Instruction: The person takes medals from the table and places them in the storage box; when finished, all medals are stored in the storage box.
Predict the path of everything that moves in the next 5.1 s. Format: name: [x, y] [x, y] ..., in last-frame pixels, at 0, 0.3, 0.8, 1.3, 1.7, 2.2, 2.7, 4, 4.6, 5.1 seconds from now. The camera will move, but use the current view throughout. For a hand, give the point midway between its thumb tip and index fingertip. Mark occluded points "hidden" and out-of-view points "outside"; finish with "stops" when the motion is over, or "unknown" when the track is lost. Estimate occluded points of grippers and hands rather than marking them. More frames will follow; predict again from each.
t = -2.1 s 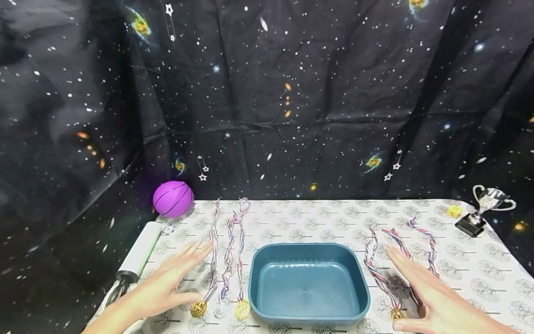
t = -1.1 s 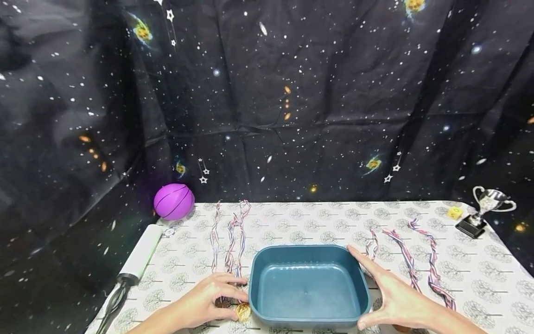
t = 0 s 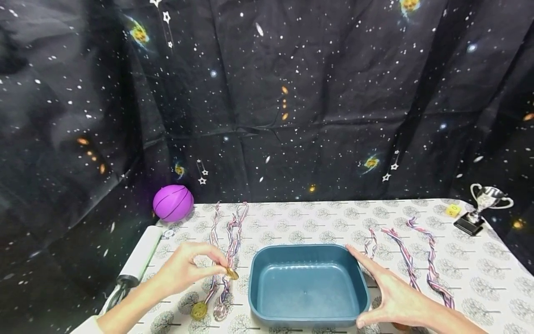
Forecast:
bronze medal with striped ribbon: [232, 274] [224, 230] [202, 160] [190, 121] [211, 113] [243, 143] [275, 196] [339, 273] stops
left hand: [225, 266] [213, 224] [194, 160] [185, 125] [204, 117] [234, 145] [264, 193] [328, 270] [332, 271] [320, 275]

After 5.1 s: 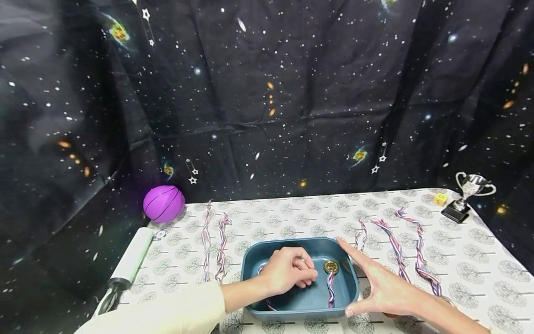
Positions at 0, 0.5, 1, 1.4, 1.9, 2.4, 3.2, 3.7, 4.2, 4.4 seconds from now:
silver medal with striped ribbon: [212, 310] [212, 310] [212, 310] [212, 310] [212, 310] [212, 310] [216, 295] [217, 235] [213, 186] [219, 169]
left hand: [310, 269] [273, 256] [238, 256] [227, 278] [218, 297] [214, 304] [212, 286] [210, 229] [206, 182] [211, 168]

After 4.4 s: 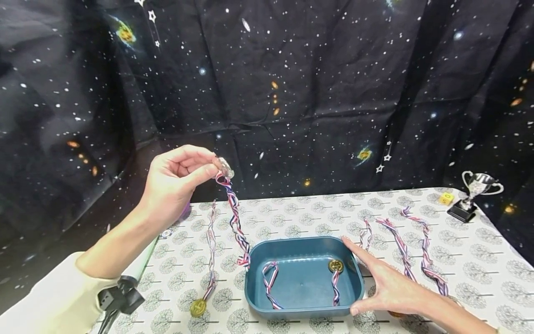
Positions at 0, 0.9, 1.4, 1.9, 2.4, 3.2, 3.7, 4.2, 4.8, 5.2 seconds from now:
silver medal with striped ribbon: [225, 168] [254, 214] [310, 269] [336, 265] [333, 259] [331, 264] stops
left hand: [217, 167] [247, 207] [299, 258] [326, 260] [323, 255] [321, 261] [318, 260] [285, 236] [223, 254] [203, 282]

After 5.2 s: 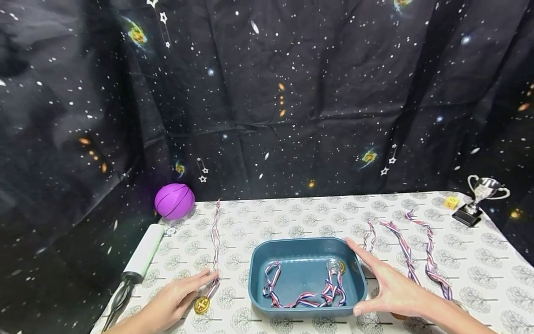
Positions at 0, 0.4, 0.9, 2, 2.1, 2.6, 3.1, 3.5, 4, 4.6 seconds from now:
gold medal with striped ribbon: [202, 305] [209, 307] [216, 307] [219, 309] [219, 310] [218, 310] [219, 304] [224, 269] [215, 201] [212, 151]
left hand: [208, 280] [212, 288] [219, 293] [215, 301] [215, 302] [214, 301] [213, 299] [220, 271] [222, 209] [229, 159]

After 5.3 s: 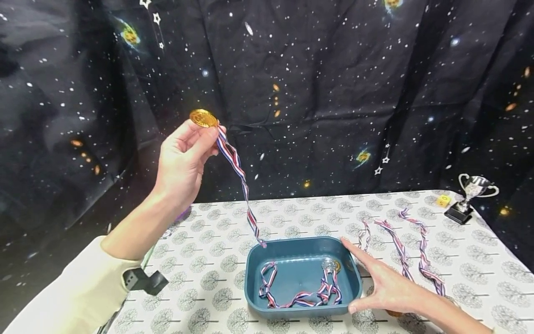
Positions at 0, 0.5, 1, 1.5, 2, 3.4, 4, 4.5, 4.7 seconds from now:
gold medal with striped ribbon: [204, 119] [236, 184] [271, 258] [316, 277] [322, 263] [316, 261] stops
left hand: [217, 130] [239, 194] [267, 260] [306, 279] [313, 265] [287, 247] [251, 259] [249, 269] [250, 270]
right hand: [339, 269] [340, 268] [339, 268] [340, 268] [340, 267] [364, 265] [385, 288] [383, 299] [383, 299]

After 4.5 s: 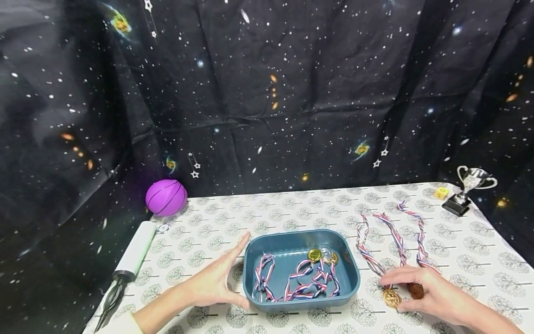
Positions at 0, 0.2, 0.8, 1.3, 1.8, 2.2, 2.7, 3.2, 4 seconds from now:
bronze medal with striped ribbon: [391, 298] [391, 298] [389, 296] [389, 286] [379, 238] [370, 193] [355, 158] [314, 192] [252, 185]
right hand: [381, 292] [381, 292] [380, 293] [385, 278] [376, 231] [369, 191] [358, 159] [316, 192] [258, 184]

